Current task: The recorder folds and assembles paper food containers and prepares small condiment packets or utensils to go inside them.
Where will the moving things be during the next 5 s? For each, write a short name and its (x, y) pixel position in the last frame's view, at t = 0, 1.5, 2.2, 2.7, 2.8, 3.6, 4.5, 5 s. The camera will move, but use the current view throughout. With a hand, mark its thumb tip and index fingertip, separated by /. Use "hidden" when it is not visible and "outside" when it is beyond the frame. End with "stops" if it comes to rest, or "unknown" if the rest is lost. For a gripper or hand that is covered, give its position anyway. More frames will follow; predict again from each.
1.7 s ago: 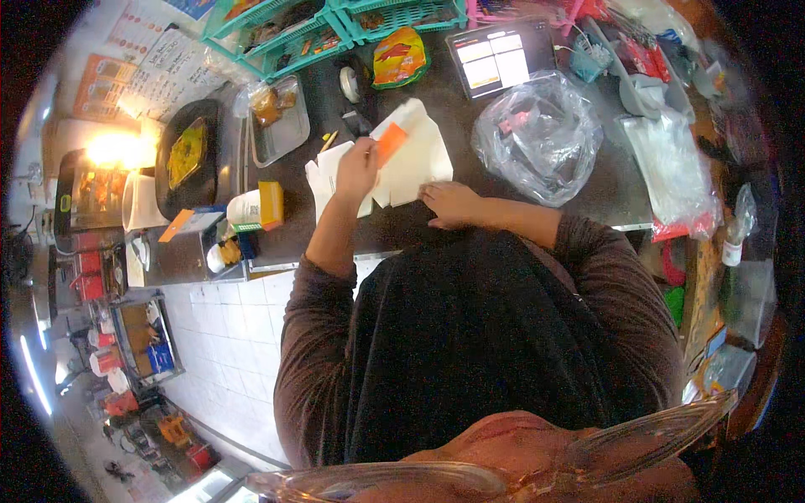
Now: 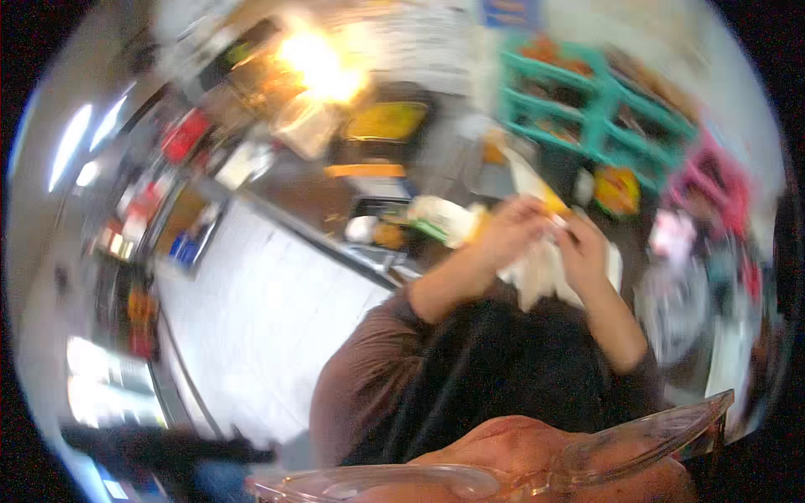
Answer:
orange, green and white paper food box: (538, 207) (519, 245) (501, 223) (521, 217) (520, 218) (530, 136) (447, 193) (471, 186)
left hand: (546, 228)/(550, 219) (513, 212)/(500, 198) (493, 181)/(490, 185) (511, 206)/(516, 206) (513, 208)/(518, 207) (536, 219)/(529, 208) (508, 189)/(494, 163) (515, 196)/(513, 184)
right hand: (556, 232)/(556, 221) (543, 192)/(530, 179) (523, 207)/(520, 201) (545, 222)/(539, 219) (545, 222)/(539, 220) (538, 184)/(555, 175) (545, 206)/(552, 195) (552, 219)/(552, 215)

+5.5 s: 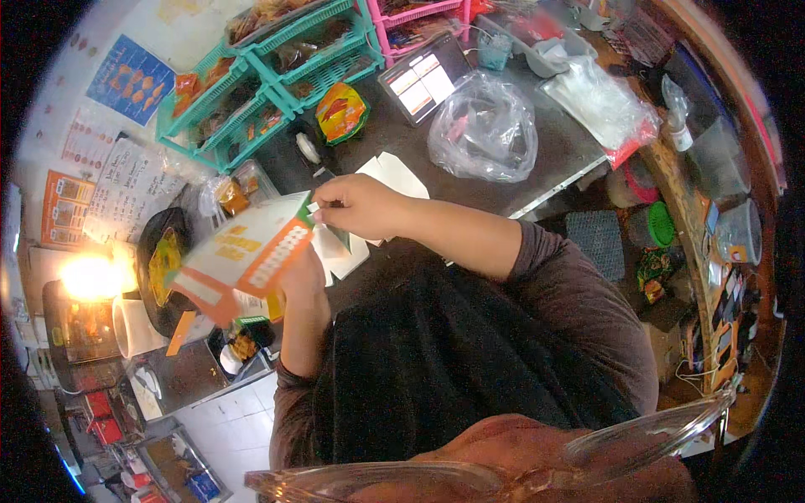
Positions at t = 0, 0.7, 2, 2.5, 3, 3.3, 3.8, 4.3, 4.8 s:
orange, green and white paper food box: (245, 258) (405, 143) (438, 116) (453, 160) (457, 168) (447, 166) (429, 170) (431, 180) (437, 183)
left hand: (300, 240)/(292, 232) (446, 157)/(440, 146) (463, 141)/(456, 138) (447, 133)/(440, 125) (468, 150)/(457, 147) (452, 149)/(451, 147) (438, 141)/(440, 141) (440, 159)/(433, 150) (444, 163)/(438, 155)
right hand: (320, 218)/(324, 214) (445, 150)/(430, 132) (476, 111)/(472, 117) (466, 136)/(461, 128) (471, 137)/(465, 138) (462, 136)/(458, 134) (448, 123)/(446, 124) (440, 146)/(442, 145) (441, 148)/(436, 144)

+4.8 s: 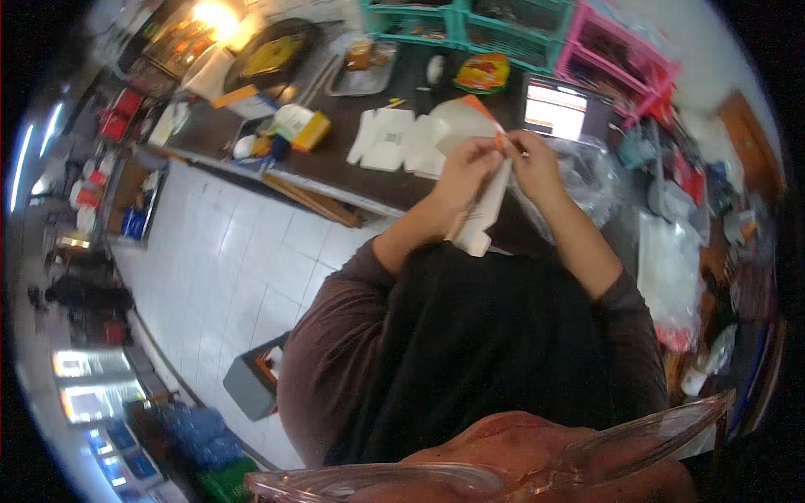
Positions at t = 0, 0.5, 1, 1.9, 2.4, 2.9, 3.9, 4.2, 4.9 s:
orange, green and white paper food box: (481, 163) (474, 164) (493, 170) (497, 170) (500, 177) (500, 173) (502, 169) (502, 173) (504, 182)
left hand: (498, 155)/(501, 148) (497, 154)/(500, 154) (511, 154)/(517, 151) (509, 157)/(514, 152) (506, 155)/(512, 152) (510, 158)/(513, 149) (512, 161)/(516, 156) (514, 163)/(519, 163) (514, 168)/(521, 159)
right hand: (507, 144)/(509, 141) (508, 146)/(509, 145) (520, 147)/(523, 147) (523, 153)/(526, 148) (519, 159)/(523, 157) (520, 154)/(521, 151) (527, 161)/(530, 156) (527, 165)/(530, 160) (531, 170)/(531, 163)

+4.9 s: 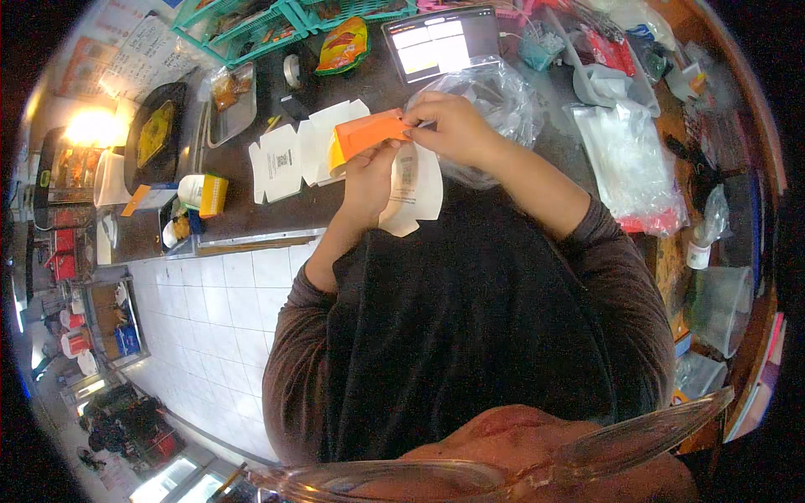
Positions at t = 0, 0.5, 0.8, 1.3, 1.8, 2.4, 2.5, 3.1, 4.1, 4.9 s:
orange, green and white paper food box: (392, 161) (388, 159) (389, 160) (383, 156) (384, 148) (393, 149) (393, 150) (413, 157) (401, 168) (415, 159)
left hand: (396, 141)/(401, 125) (403, 143)/(402, 127) (402, 141)/(404, 131) (397, 136)/(396, 126) (395, 141)/(392, 125) (417, 141)/(412, 125) (419, 142)/(414, 125) (438, 156)/(433, 148) (428, 174)/(430, 170) (432, 164)/(429, 160)
right hand: (414, 134)/(411, 126) (412, 141)/(412, 134) (409, 141)/(408, 134) (404, 135)/(403, 129) (407, 141)/(398, 111) (422, 146)/(405, 113) (422, 146)/(405, 114) (441, 154)/(425, 129) (434, 173)/(434, 158) (441, 160)/(438, 141)

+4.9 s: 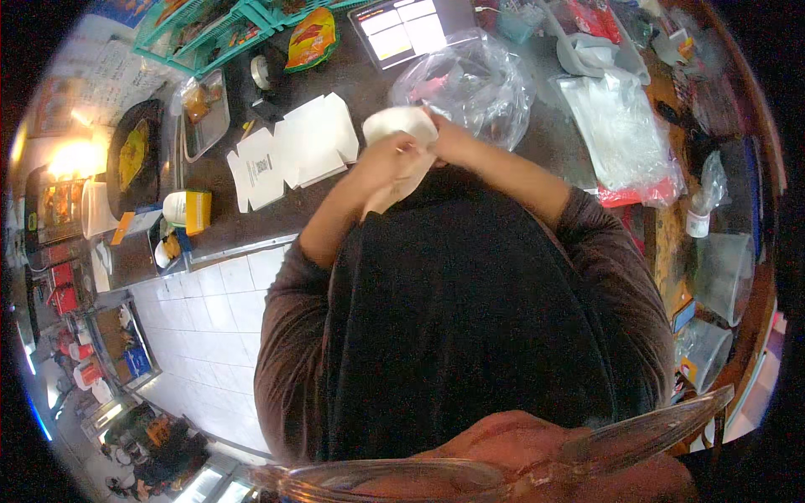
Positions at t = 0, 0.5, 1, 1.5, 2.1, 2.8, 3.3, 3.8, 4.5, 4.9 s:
orange, green and white paper food box: (400, 148) (390, 155) (313, 153) (194, 225) (222, 307) (151, 331) (130, 348) (162, 352) (159, 359) (163, 361)
left hand: (418, 152)/(414, 148) (364, 161)/(363, 154) (302, 160)/(298, 155) (205, 263)/(206, 257) (206, 322)/(207, 315) (145, 349)/(146, 343) (139, 360)/(138, 357) (139, 345)/(137, 344) (151, 349)/(142, 340) (157, 348)/(146, 339)
right hand: (427, 147)/(422, 126) (431, 84)/(431, 83) (337, 158)/(325, 150) (214, 261)/(207, 260) (218, 307)/(214, 301) (154, 471)/(143, 475) (157, 381)/(136, 374) (143, 341)/(140, 338) (143, 343)/(142, 340) (148, 350)/(149, 347)

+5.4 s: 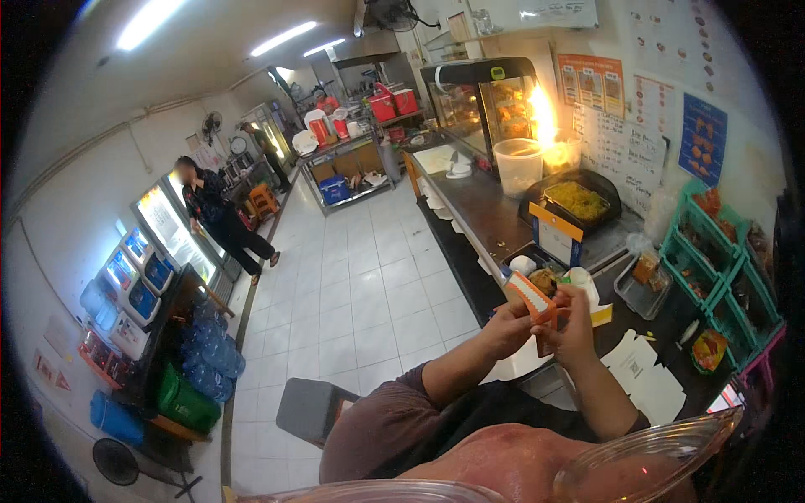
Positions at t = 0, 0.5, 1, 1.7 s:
orange, green and white paper food box: (528, 324) (553, 328) (535, 336) (540, 286)
left hand: (537, 316)/(550, 304) (528, 308)/(529, 287) (523, 280)/(529, 282) (517, 302)/(522, 297)
right hand: (541, 314)/(558, 293) (596, 296)/(578, 293) (562, 306)/(559, 312) (607, 316)/(614, 301)

